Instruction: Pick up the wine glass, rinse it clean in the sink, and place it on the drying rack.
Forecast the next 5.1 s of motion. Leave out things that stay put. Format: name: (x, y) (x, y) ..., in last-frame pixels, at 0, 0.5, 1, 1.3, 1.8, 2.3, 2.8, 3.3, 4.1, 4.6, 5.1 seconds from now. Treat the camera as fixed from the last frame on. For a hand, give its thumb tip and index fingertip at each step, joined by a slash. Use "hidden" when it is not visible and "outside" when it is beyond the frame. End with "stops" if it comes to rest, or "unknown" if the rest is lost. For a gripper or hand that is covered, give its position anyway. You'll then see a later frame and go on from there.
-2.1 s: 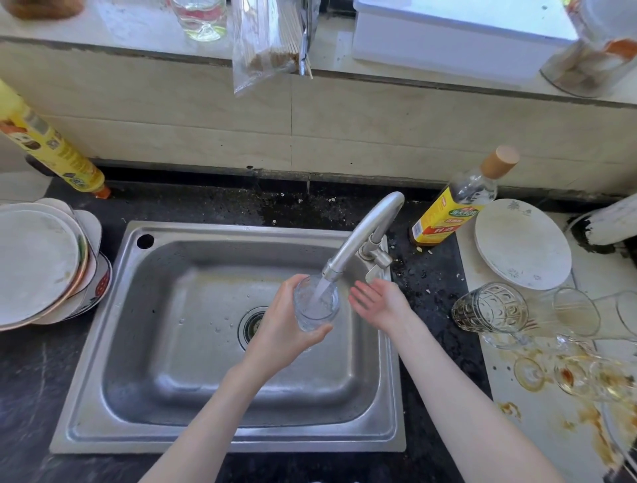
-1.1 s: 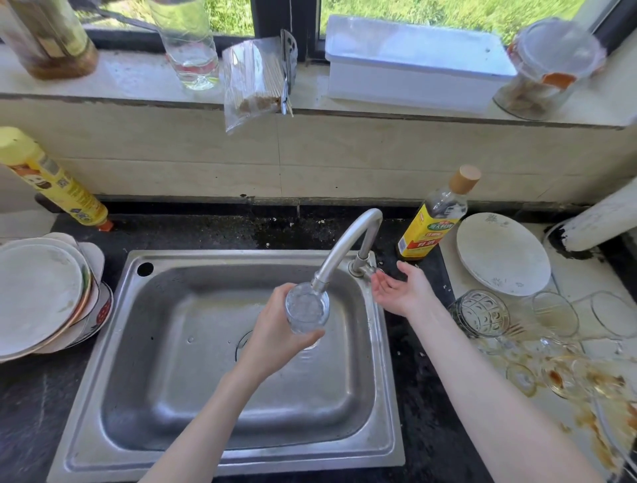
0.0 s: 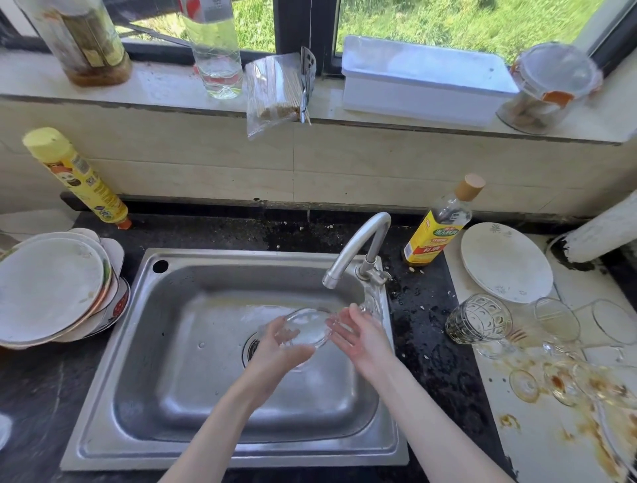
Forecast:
large clear wine glass: (320, 324) (325, 334) (376, 376) outside outside hidden hidden hidden hidden hidden hidden
left hand: (316, 352)/(295, 316) (325, 375)/(301, 330) (317, 427)/(308, 382) outside/(354, 478) unknown
right hand: (347, 306)/(341, 313) (341, 320)/(335, 339) (389, 392)/(384, 399) outside unknown

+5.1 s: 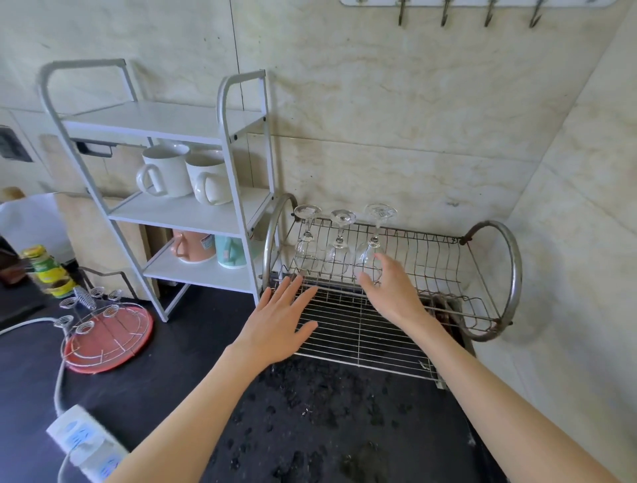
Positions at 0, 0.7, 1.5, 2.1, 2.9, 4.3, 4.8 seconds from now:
left hand: (317, 316)/(316, 277) outside unknown
right hand: (356, 272)/(373, 249) outside outside outside outside outside outside

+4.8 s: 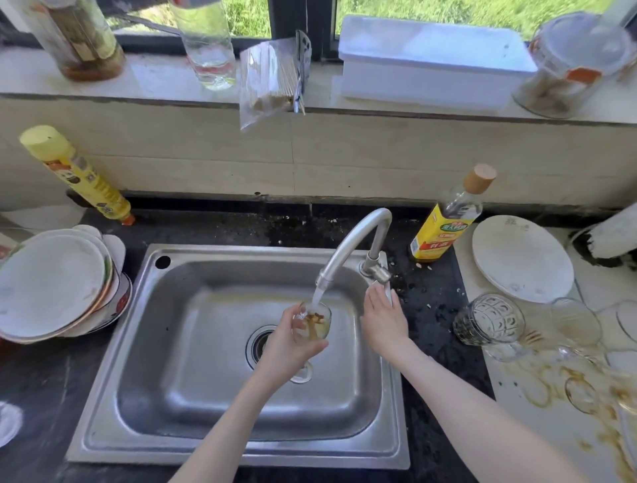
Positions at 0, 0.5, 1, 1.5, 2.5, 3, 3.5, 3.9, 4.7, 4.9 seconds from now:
small clear wine glass: (310, 333) (317, 331) (322, 332) (316, 329) (313, 321) (314, 318) (329, 305) (326, 315) (336, 319) (329, 314)
left hand: (327, 340)/(308, 306) (330, 326)/(314, 316) (315, 293)/(332, 315) (318, 293)/(322, 312) (311, 279)/(315, 292) (304, 271)/(312, 281) (309, 299)/(311, 294) (311, 337)/(336, 332) (321, 338)/(343, 342) (324, 327)/(319, 326)
right hand: (367, 309)/(371, 280) (335, 319)/(320, 332) (326, 308)/(314, 341) (325, 297)/(299, 328) (292, 305)/(291, 300) (307, 290)/(287, 301) (335, 270)/(310, 295) (320, 291)/(303, 313) (333, 280)/(311, 316) (328, 287)/(314, 308)

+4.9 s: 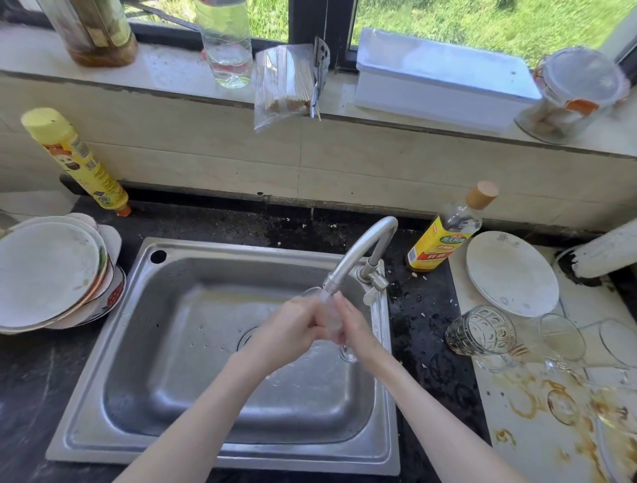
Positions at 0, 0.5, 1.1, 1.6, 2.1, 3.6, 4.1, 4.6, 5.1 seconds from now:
small clear wine glass: (329, 319) (325, 318) (332, 329) (323, 321) (322, 332) (319, 319) (311, 317) (286, 316) (299, 311)
left hand: (325, 331)/(322, 330) (330, 334)/(335, 332) (321, 348)/(330, 347) (323, 334)/(312, 325) (325, 332)/(319, 331) (302, 285)/(317, 301) (305, 276)/(307, 296) (264, 282)/(275, 303) (301, 292)/(286, 282)
right hand: (331, 291)/(316, 311) (326, 293)/(312, 304) (326, 291)/(316, 324) (322, 293)/(306, 318) (312, 297)/(301, 320) (321, 327)/(319, 337) (312, 323)/(320, 333) (315, 302)/(310, 309) (323, 339)/(317, 338)

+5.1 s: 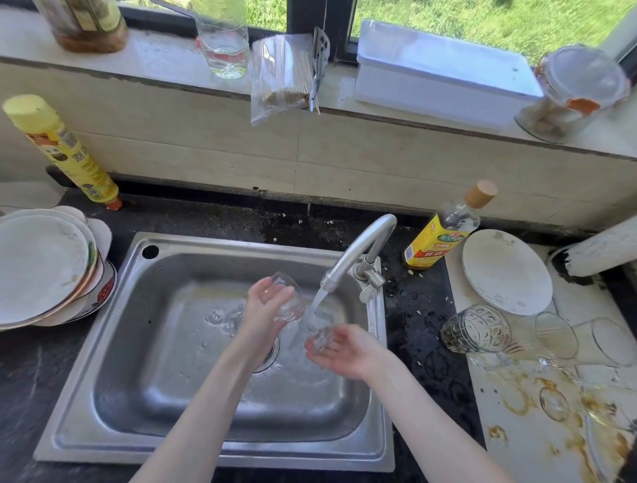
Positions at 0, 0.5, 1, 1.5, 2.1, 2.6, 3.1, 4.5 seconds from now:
small clear wine glass: (296, 309) (321, 319) (319, 319) (320, 312) (324, 324) (343, 345) (415, 450) hidden
metal faucet handle: (370, 290) (370, 290) (376, 283) (377, 271) stops
left hand: (297, 289)/(282, 280) (336, 339)/(324, 296) (336, 337)/(322, 297) (336, 329)/(325, 296) (340, 342)/(319, 307) (330, 366)/(315, 332) (344, 426)/(332, 397) unknown
right hand: (320, 337)/(314, 336) (350, 315)/(336, 312) (374, 293)/(361, 287) (393, 273)/(377, 275) (335, 316)/(332, 320) (341, 325)/(336, 334) (406, 427)/(414, 468) unknown

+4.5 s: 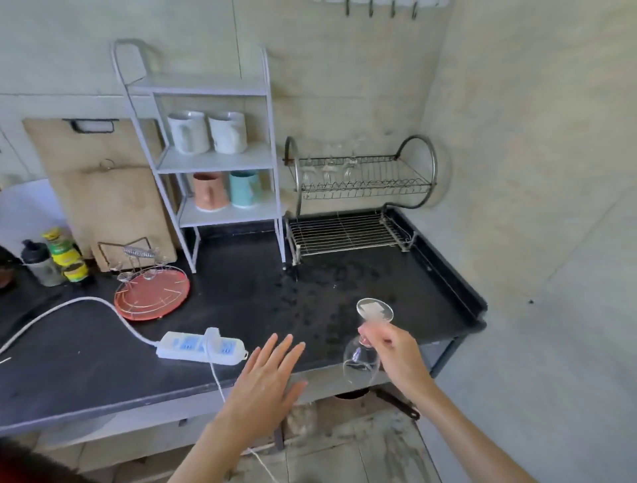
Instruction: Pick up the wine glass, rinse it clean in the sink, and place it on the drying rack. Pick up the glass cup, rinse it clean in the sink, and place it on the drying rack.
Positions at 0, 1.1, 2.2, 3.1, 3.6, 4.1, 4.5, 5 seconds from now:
small clear wine glass: (365, 349) (378, 161) (378, 154) hidden hidden hidden hidden hidden
left hand: (300, 370)/(292, 367) (337, 197)/(327, 197) (345, 205)/(337, 190) outside outside outside outside outside
right hand: (365, 326)/(368, 343) (377, 149)/(373, 154) (375, 167)/(375, 159) (216, 464)/(195, 434) outside outside outside outside

